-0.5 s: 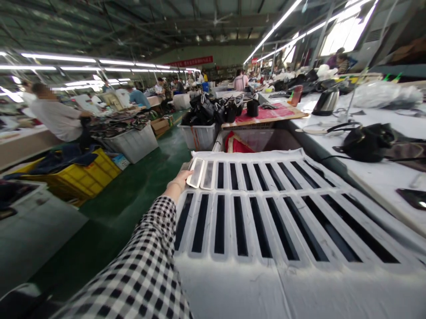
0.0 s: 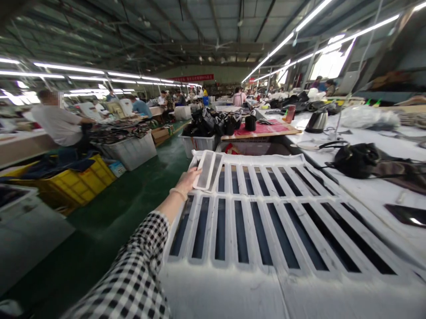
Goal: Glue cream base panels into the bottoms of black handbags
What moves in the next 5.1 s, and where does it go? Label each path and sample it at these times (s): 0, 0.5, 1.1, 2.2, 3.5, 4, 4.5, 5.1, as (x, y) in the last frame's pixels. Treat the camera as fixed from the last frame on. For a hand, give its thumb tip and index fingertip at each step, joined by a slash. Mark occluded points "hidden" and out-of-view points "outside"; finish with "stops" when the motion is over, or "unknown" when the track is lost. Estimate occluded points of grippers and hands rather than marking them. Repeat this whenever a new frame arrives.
cream base panel with grey center: (206, 170) (263, 146) hidden hidden hidden hidden hidden hidden
left hand: (197, 164)/(199, 164) (253, 154)/(254, 153) unknown

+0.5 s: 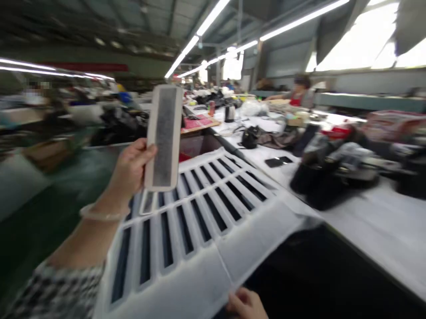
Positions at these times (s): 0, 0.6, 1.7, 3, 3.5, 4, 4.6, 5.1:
cream base panel with grey center: (164, 137) hidden hidden hidden hidden outside outside outside

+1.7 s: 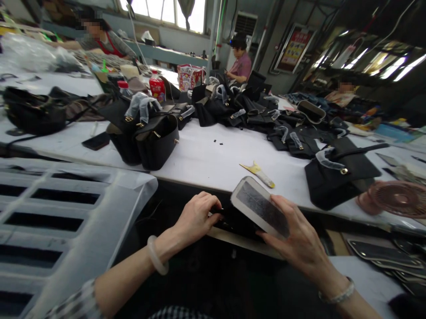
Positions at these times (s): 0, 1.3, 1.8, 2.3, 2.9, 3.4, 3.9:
black handbag with cream bottom rim: (234, 231) (222, 244) (221, 242) (216, 242) (215, 245) stops
cream base panel with grey center: (262, 208) hidden hidden (230, 226) (234, 226) (235, 225) (239, 228)
left hand: (221, 215)/(221, 211) (196, 209)/(210, 210) (198, 209)/(210, 213) (199, 208)/(211, 211) stops

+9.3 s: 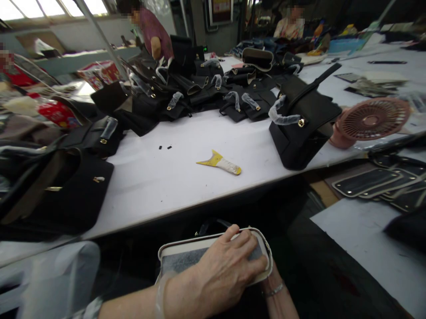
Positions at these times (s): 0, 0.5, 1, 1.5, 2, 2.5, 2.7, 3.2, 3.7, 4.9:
black handbag with cream bottom rim: (213, 248) (210, 250) (215, 277) (218, 284) (214, 282) (211, 281) (208, 280) (205, 282) (208, 290) (210, 258)
cream base panel with grey center: (213, 260) (213, 260) (212, 263) (213, 263) (210, 265) (209, 264) (206, 263) (203, 266) (208, 272) (210, 261)
left hand: (251, 273)/(263, 261) (250, 266)/(257, 250) (249, 240)/(257, 236) (255, 236)/(262, 237) (257, 237)/(264, 238) (257, 235)/(262, 237) (257, 234)/(262, 237) (253, 232)/(261, 237) (251, 236)/(261, 237) (224, 235)/(229, 233)

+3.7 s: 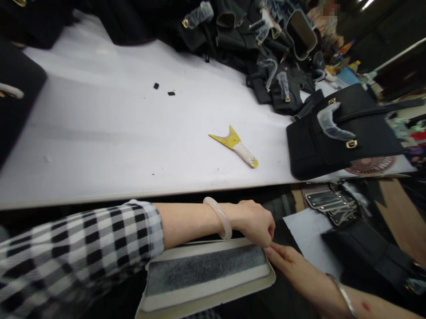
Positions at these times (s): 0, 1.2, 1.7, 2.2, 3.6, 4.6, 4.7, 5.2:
black handbag with cream bottom rim: (208, 292) (222, 264) (209, 252) (208, 250) (212, 248) (189, 260) (196, 244) (197, 257)
cream base panel with grey center: (206, 270) (222, 267) (211, 260) (211, 258) (221, 255) (201, 269) (206, 251) (207, 263)
left hand: (268, 244)/(271, 243) (243, 241)/(245, 236) (251, 248)/(257, 238) (249, 262)/(250, 242) unknown

